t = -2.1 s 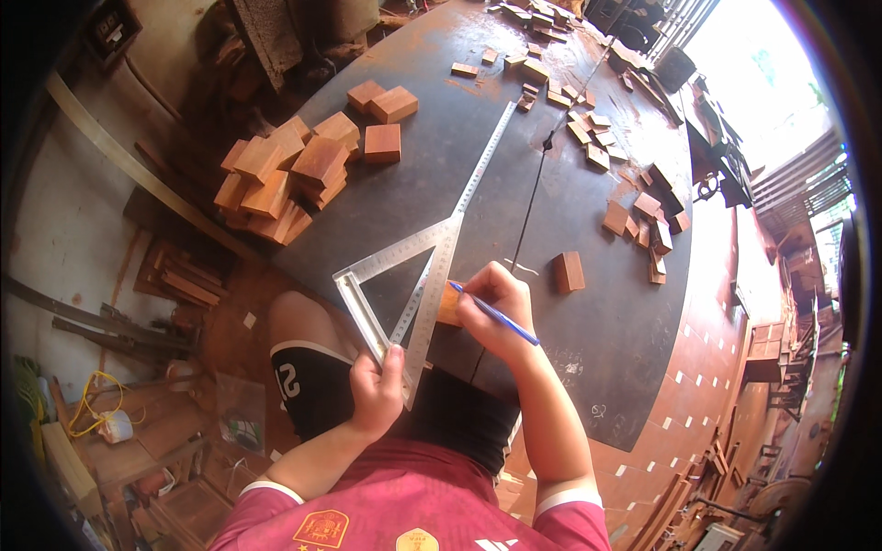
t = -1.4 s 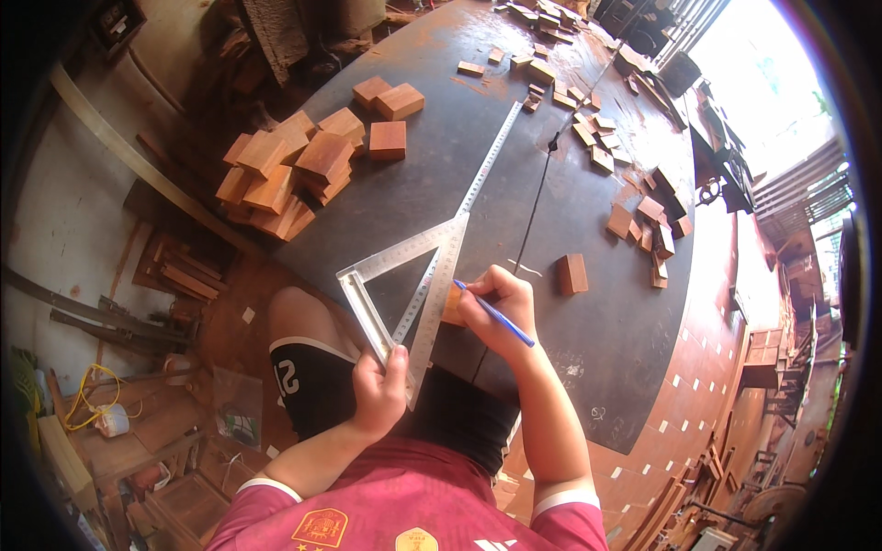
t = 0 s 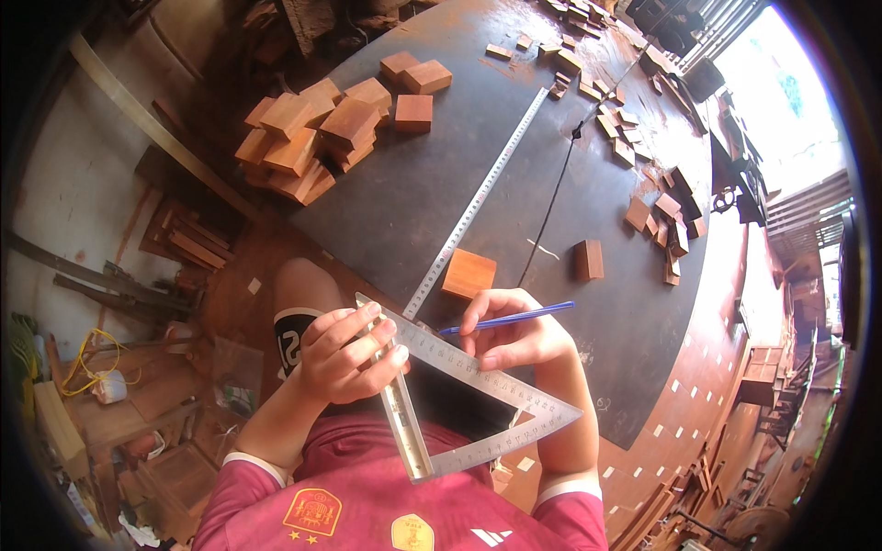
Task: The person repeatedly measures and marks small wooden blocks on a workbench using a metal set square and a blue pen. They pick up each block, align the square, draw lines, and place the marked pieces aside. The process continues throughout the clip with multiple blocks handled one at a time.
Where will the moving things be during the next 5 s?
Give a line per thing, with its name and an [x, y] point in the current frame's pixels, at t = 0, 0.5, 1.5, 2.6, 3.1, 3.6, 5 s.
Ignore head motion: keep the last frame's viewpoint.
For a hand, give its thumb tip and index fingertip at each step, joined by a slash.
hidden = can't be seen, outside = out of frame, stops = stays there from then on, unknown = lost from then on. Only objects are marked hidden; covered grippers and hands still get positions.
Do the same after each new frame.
metal set square: [452, 393] [454, 391] [406, 248] [452, 362] [453, 363] [395, 229] [427, 248]
blue pen: [507, 318] [511, 320] [549, 284] [532, 320] [537, 332] [561, 285] [510, 293]
left hand: [406, 356]/[399, 352] [410, 357]/[405, 355] [390, 310]/[394, 316] [395, 375]/[380, 383] [384, 382]/[369, 384] [369, 285]/[376, 289] [416, 306]/[418, 320]
right hand: [484, 365]/[471, 330] [475, 361]/[469, 337] [537, 253]/[516, 255] [483, 339]/[488, 341] [485, 330]/[494, 340] [539, 257]/[536, 250] [477, 267]/[495, 281]

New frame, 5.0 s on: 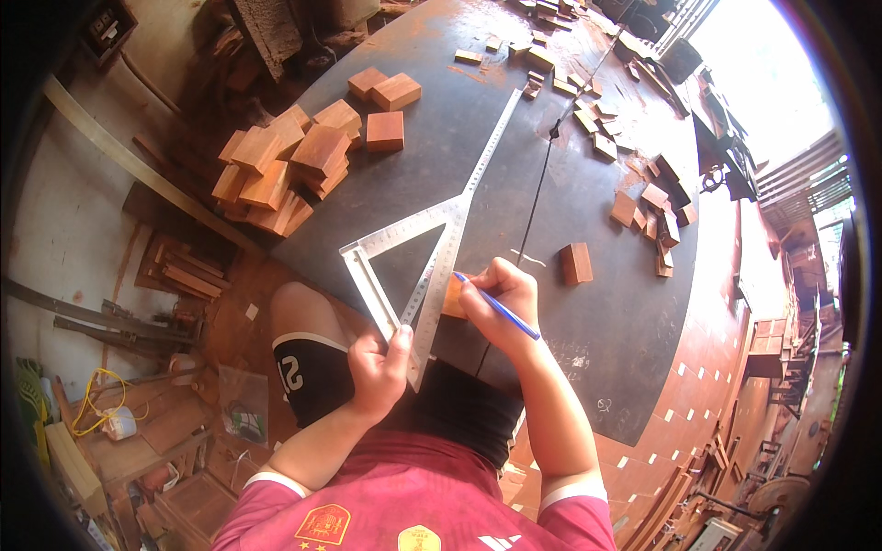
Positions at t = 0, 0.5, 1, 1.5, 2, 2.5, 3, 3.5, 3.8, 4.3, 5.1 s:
metal set square: [411, 269] [411, 270] [412, 270] [409, 271] [430, 271] [431, 272] [431, 273] [428, 272] [367, 252] [364, 263] [364, 263]
blue pen: [498, 306] [495, 307] [495, 310] [530, 308] [516, 304] [511, 306] [510, 306] [526, 317] [534, 297] [478, 300] [487, 333]
orange wooden block: [453, 295] [453, 295] [453, 295] [453, 295] [453, 295] [453, 295] [453, 295] [453, 295] [453, 295] [455, 295] [443, 345]
left hand: [404, 327]/[408, 341] [407, 328]/[405, 354] [409, 328]/[409, 351] [406, 333]/[409, 343] [424, 329]/[425, 337] [428, 331]/[427, 336] [430, 333]/[428, 339] [423, 333]/[423, 340] [351, 302]/[358, 314] [323, 309]/[306, 297] [437, 375]/[418, 320]
right hand: [461, 283]/[481, 295] [461, 284]/[481, 295] [458, 288]/[481, 301] [488, 290]/[503, 301] [485, 284]/[496, 295] [480, 282]/[496, 298] [479, 282]/[496, 298] [482, 314]/[499, 322] [498, 264]/[505, 279] [448, 323]/[466, 267] [451, 370]/[448, 310]

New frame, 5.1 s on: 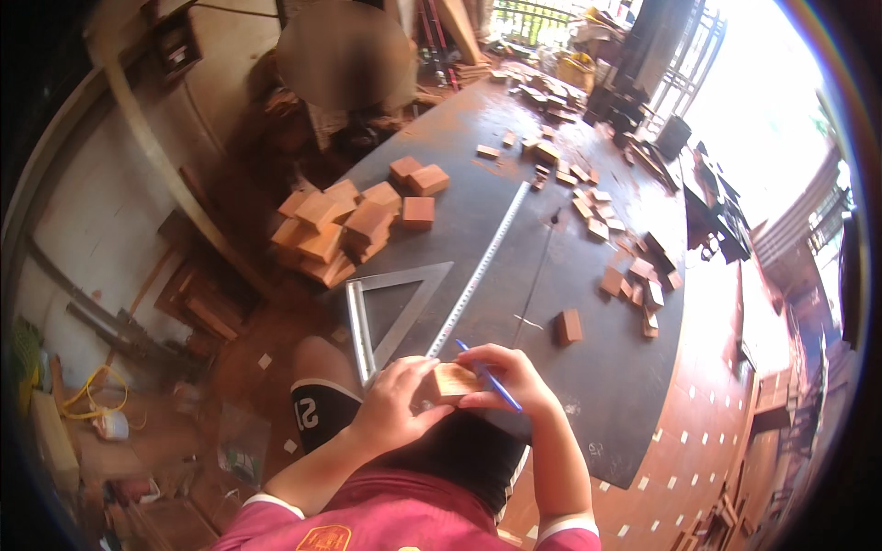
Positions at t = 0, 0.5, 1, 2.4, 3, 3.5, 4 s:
blue pen: [489, 376] [504, 356] [541, 345] [611, 344] [525, 369] [520, 362] [512, 370]
orange wooden block: [453, 382] [428, 358] [407, 277] [435, 243] stops
brown wooden block: [367, 222] [367, 222] [367, 222] [418, 272] [484, 375] [489, 356] [480, 372]
left hand: [446, 410]/[434, 362] [418, 376]/[404, 343] [402, 286]/[387, 275] [408, 297]/[432, 234] [406, 361]/[408, 313] [397, 381]/[383, 372] [413, 384]/[410, 393]
right hand: [459, 405]/[458, 358] [477, 348]/[475, 331] [532, 331]/[549, 320] [595, 334]/[609, 326] [496, 392]/[507, 354] [489, 380]/[505, 345] [484, 396]/[493, 357]

